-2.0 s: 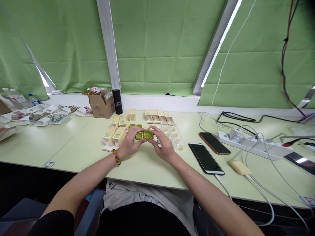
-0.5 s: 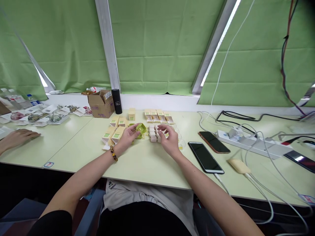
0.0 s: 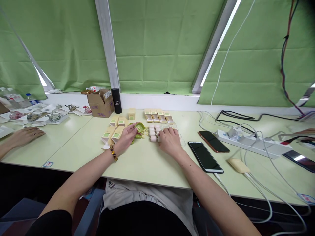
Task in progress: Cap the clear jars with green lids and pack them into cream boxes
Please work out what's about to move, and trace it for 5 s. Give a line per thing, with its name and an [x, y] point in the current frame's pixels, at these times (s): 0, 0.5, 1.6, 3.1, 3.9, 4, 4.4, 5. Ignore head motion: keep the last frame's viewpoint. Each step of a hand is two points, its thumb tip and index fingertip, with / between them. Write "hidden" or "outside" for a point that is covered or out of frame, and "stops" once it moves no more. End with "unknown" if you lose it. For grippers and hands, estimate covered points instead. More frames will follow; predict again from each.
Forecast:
green square lid: [140, 127] [139, 127] [142, 130] [145, 135] [145, 135] [145, 135] stops
small white rounded insert: hidden [158, 129] [153, 132] [150, 135] [150, 136] [150, 135] stops
left hand: [139, 129]/[140, 123] [138, 127]/[139, 123] [141, 131]/[143, 124] [147, 137]/[145, 131] [147, 136]/[146, 131] [147, 135]/[146, 130] [148, 136]/[146, 131] [148, 138]/[147, 128]
right hand: [162, 141]/[161, 137] [159, 129]/[157, 127] [153, 137]/[151, 126] [148, 137]/[145, 134] [148, 138]/[146, 137] [149, 138]/[146, 135] [148, 137]/[145, 135] [148, 135]/[151, 131]

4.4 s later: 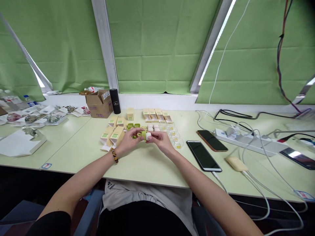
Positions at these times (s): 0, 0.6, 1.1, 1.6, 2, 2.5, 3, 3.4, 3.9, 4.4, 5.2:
left hand: [146, 136]/[144, 131] [146, 138]/[146, 128] [146, 136]/[146, 130] [148, 135]/[146, 137] [151, 131]/[149, 134] [150, 131]/[151, 128] [149, 131]/[150, 129] [151, 134]/[150, 133] [150, 133]/[148, 135] [144, 129]/[152, 133] [151, 138]/[149, 127]
right hand: [146, 137]/[144, 135] [146, 135]/[149, 131] [144, 138]/[148, 131] [146, 138]/[144, 131] [150, 135]/[147, 127] [150, 135]/[146, 128] [150, 135]/[146, 127] [149, 137]/[145, 126] [148, 137]/[145, 127] [148, 137]/[148, 129] [147, 135]/[152, 127]

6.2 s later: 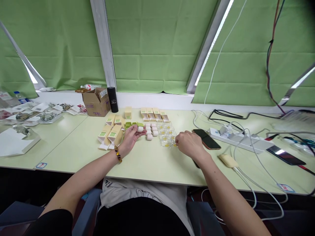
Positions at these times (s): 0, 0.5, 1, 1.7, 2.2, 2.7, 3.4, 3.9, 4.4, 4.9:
green square lid: [140, 125] [138, 125] [137, 130] [132, 127] [134, 128] [135, 127] [138, 123] [140, 126] stops
clear jar with yellow sticker: [175, 142] [152, 129] [146, 126] [142, 128] [150, 127] [150, 128] [144, 129] stops
left hand: [138, 125]/[139, 128] [136, 124]/[137, 127] [136, 124]/[137, 126] [138, 124]/[135, 125] [132, 123]/[133, 125] [136, 126]/[134, 123] [137, 124]/[135, 120] [140, 126]/[140, 121] [139, 125]/[139, 121] [139, 127]/[136, 119]
right hand: [182, 142]/[178, 143] [155, 125]/[156, 127] [150, 123]/[150, 125] [145, 127]/[149, 123] [153, 125]/[153, 122] [156, 123]/[155, 122] [142, 133]/[149, 124] stops

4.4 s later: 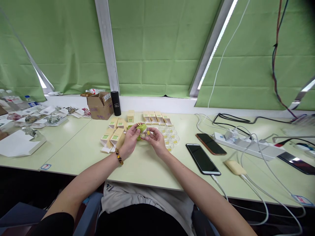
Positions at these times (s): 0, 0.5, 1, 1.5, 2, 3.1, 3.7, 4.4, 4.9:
green square lid: [142, 128] [143, 130] [145, 130] [144, 131] [146, 131] [145, 132] [150, 148] stops
clear jar with yellow sticker: [146, 133] [146, 132] [146, 132] [145, 132] [147, 131] [146, 131] [150, 145] stops
left hand: [142, 129]/[141, 124] [141, 130]/[138, 123] [145, 131]/[141, 127] [143, 130]/[142, 126] [144, 132]/[141, 128] [147, 134]/[144, 127] [149, 151]/[152, 146] [140, 127]/[143, 124] unknown
right hand: [145, 138]/[148, 130] [146, 137]/[149, 130] [143, 137]/[150, 128] [145, 135]/[147, 126] [143, 137]/[147, 125] [147, 138]/[149, 126] [161, 134]/[162, 124] [160, 133]/[159, 125] [159, 133]/[156, 128]

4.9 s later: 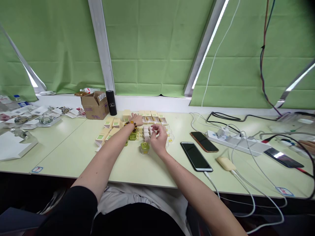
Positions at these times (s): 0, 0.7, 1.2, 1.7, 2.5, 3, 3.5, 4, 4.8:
cream carton with green label: [140, 113] [138, 110] [148, 121] [147, 123] [144, 136] [145, 125] [140, 126] stops
right hand: [154, 132]/[151, 128] [153, 130]/[151, 125] [149, 124]/[150, 121] [146, 129]/[148, 122] [149, 136]/[148, 136] [146, 133]/[150, 124] [147, 133]/[144, 127] stops

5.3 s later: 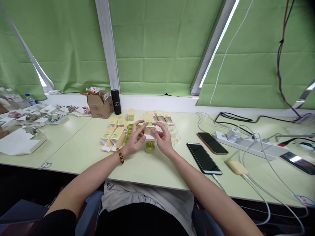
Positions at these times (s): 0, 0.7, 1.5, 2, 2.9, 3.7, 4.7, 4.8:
cream carton with green label: [150, 126] [146, 126] [145, 126] [147, 125] [147, 125] [144, 118] [141, 131] [140, 133]
left hand: [147, 136]/[148, 123] [144, 130]/[143, 125] [144, 129]/[142, 126] [146, 132]/[145, 126] [146, 132]/[145, 129] [142, 129]/[140, 120] [139, 136]/[138, 127] [139, 137]/[137, 129]
right hand: [152, 130]/[152, 124] [151, 134]/[149, 125] [149, 135]/[147, 127] [150, 132]/[149, 126] [150, 132]/[149, 128] [148, 139]/[145, 128] [151, 150]/[149, 145] [151, 151]/[150, 146]

